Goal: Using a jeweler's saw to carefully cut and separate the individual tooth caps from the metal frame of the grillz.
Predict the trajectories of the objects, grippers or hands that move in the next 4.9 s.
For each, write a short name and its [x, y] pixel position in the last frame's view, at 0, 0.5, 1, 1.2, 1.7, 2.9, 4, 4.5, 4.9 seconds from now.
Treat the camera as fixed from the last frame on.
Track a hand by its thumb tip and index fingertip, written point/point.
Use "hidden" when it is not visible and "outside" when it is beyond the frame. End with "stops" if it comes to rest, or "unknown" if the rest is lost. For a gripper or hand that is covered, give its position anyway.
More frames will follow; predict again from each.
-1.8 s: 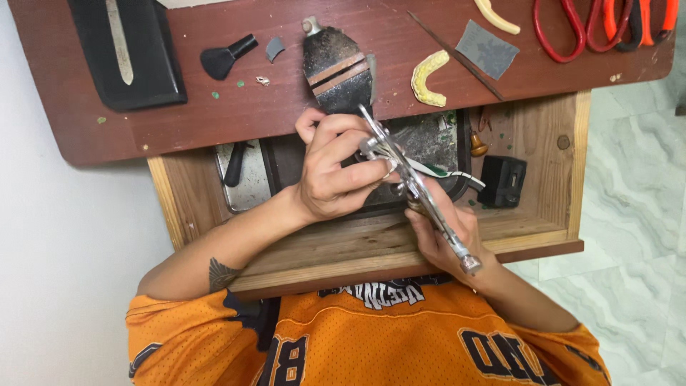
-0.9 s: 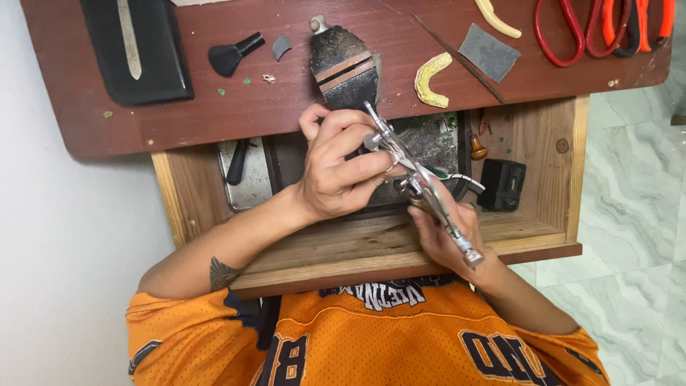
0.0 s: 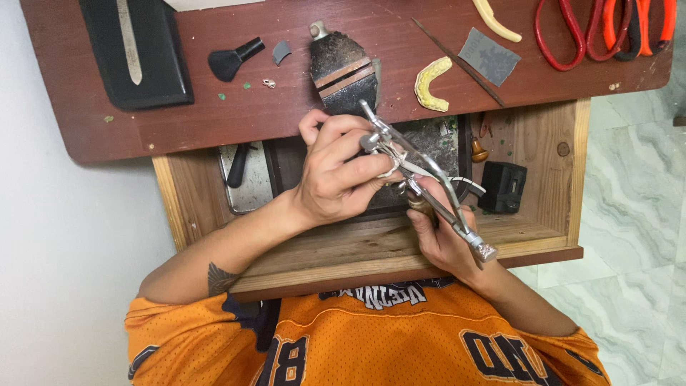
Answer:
jeweler's saw with wooden handle: [427, 187] [426, 192] [415, 195] [417, 200] [414, 208] [434, 174] [424, 174] stops
silver metal grillz: [391, 167] [390, 169] [374, 171] [382, 165] [380, 157] [383, 131] [397, 131] [386, 129] [384, 130]
left hand: [400, 173]/[395, 167] [400, 174]/[393, 170] [384, 176]/[375, 166] [376, 177]/[377, 168] [377, 165]/[373, 158] [382, 165]/[392, 143] [390, 157]/[394, 141] [381, 160]/[393, 140] [380, 162]/[395, 140]
right hand: [412, 209]/[415, 174] [411, 216]/[418, 180] [429, 222]/[428, 188] [430, 228]/[428, 196] [432, 207]/[427, 177] [428, 195]/[431, 168] [423, 187]/[425, 156] [418, 198]/[428, 170] [419, 198]/[427, 167]

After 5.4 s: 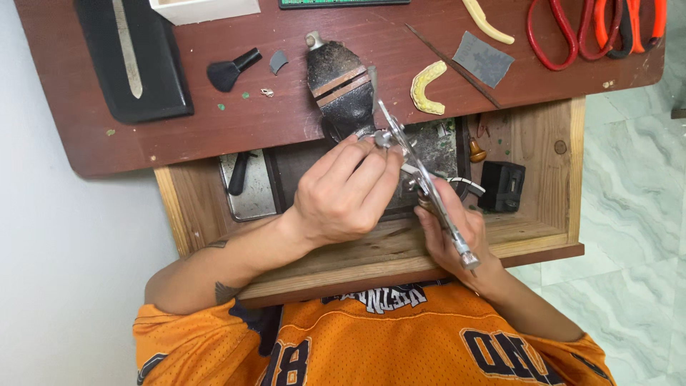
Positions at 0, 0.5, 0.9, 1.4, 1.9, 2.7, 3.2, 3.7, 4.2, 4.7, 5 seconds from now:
jeweler's saw with wooden handle: [427, 187] [422, 178] [431, 187] [426, 181] [437, 195] [499, 195] [607, 196] [429, 107] [437, 65] [438, 94] [458, 101]
silver metal grillz: [373, 136] [392, 141] [389, 146] [390, 143] [384, 135] [392, 173] [391, 157] hidden hidden hidden hidden
left hand: [392, 166]/[398, 152] [389, 172]/[399, 151] [392, 171]/[399, 154] [389, 179]/[400, 153] [389, 169]/[396, 155] [390, 179]/[390, 165] [394, 174]/[385, 162] [380, 172]/[369, 188] [392, 173]/[395, 165] [385, 176]/[392, 171] [392, 169]/[385, 153]
right hand: [420, 209]/[429, 182] [415, 200]/[426, 169] [414, 213]/[423, 186] [407, 206]/[421, 175] [409, 213]/[424, 186] unknown

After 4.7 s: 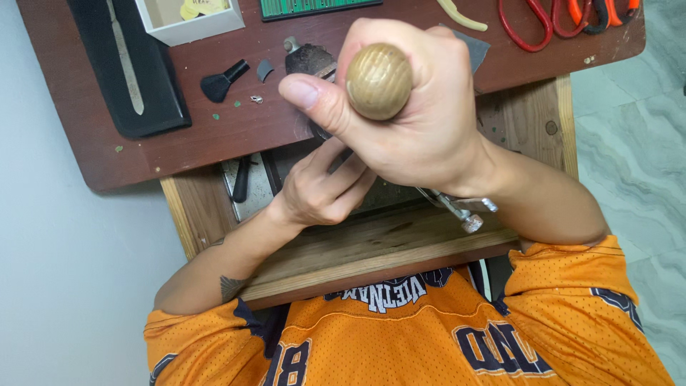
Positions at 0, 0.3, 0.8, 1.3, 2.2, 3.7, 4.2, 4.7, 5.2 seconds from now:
jeweler's saw with wooden handle: [379, 83] [398, 87] [390, 140] [398, 168] [446, 155] [406, 168] [426, 165] [405, 159] [425, 156]
left hand: [363, 170]/[371, 165] [369, 162]/[360, 147] [355, 171]/[354, 169] [363, 171]/[370, 164] [362, 168]/[371, 158] [358, 171]/[358, 165] [358, 172]/[370, 161] stops
right hand: [291, 79]/[353, 105] [298, 88]/[355, 111] [293, 139]/[359, 150] [302, 158]/[368, 167] [338, 129]/[398, 157] [316, 140]/[368, 164] [329, 140]/[387, 169] [320, 137]/[376, 162] [327, 132]/[385, 162]

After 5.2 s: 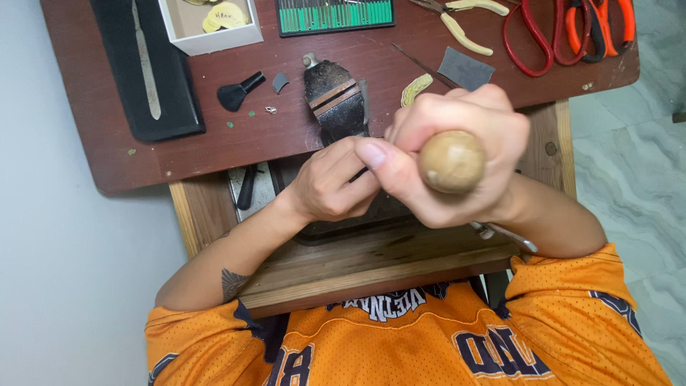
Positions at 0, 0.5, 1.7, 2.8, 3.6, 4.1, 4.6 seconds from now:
jeweler's saw with wooden handle: [451, 162] [453, 162] [432, 161] [442, 156] [453, 170] [439, 160] [449, 137]
left hand: [376, 173]/[381, 164] [373, 174]/[377, 169] [366, 151]/[351, 160] [369, 146]/[355, 160] [372, 156]/[358, 165] [377, 158]/[366, 167] [378, 156]/[367, 157]
right hand: [361, 139]/[413, 167] [356, 148]/[403, 173] [343, 149]/[396, 167] [347, 138]/[397, 161] [354, 149]/[408, 167] [350, 142]/[405, 162] [352, 122]/[405, 150]

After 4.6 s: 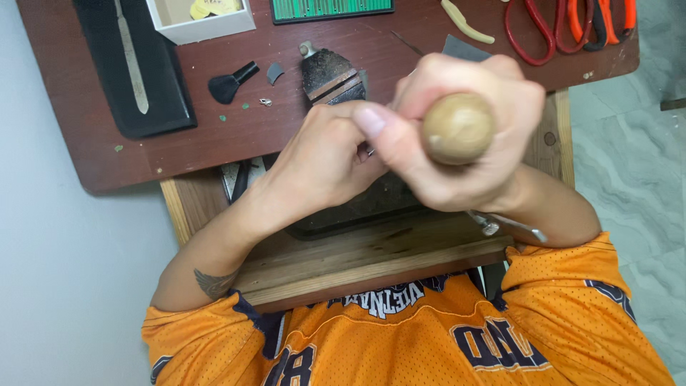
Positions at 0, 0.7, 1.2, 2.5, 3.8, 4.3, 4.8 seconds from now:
jeweler's saw with wooden handle: [458, 129] [436, 127] [440, 117] [478, 124] [469, 135] [453, 130] [484, 143]
left hand: [378, 150]/[367, 151] [377, 149]/[378, 151] [382, 151]/[376, 147] [385, 153]/[390, 146] [383, 155]/[388, 150] stops
right hand: [355, 114]/[410, 143] [345, 106]/[402, 132] [348, 96]/[398, 127] [371, 108]/[424, 141] [361, 117]/[413, 146] [359, 114]/[406, 139] [383, 117]/[439, 153]

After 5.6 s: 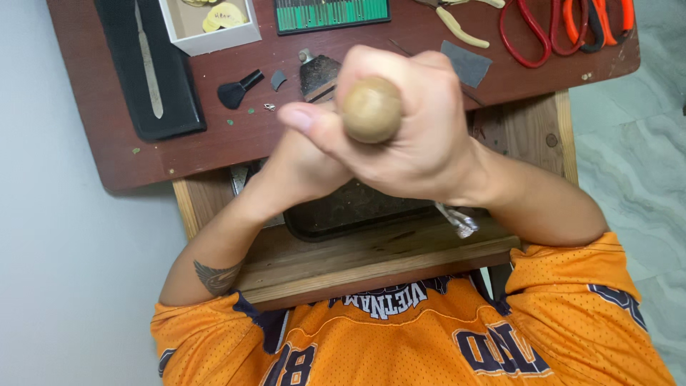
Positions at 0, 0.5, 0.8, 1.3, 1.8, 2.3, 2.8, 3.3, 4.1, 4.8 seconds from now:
jeweler's saw with wooden handle: [372, 110] [396, 178] [397, 162] [463, 80] [520, 226] [509, 256] [505, 254] [557, 236] [587, 179] [383, 152]
silver metal grillz: [364, 164] [360, 175] [375, 175] [367, 184] [389, 216] [389, 225] [388, 230] [391, 240] [386, 177] hidden
left hand: [362, 137]/[353, 147] [369, 164]/[370, 154] [378, 161]/[384, 148] [373, 172]/[379, 145] [388, 205]/[392, 188] [389, 218]/[395, 204] [386, 223]/[393, 209] [390, 234]/[397, 215] [385, 172]/[389, 162] [377, 145]/[361, 151]
right hand: [287, 118]/[357, 120] [204, 76]/[261, 46] [255, 57]/[212, 22] [382, 130]/[384, 128] [414, 222]/[420, 208] [431, 222]/[423, 210] [435, 229]/[415, 218] [458, 265]/[454, 214] [482, 191]/[519, 191] [296, 173]/[366, 160]

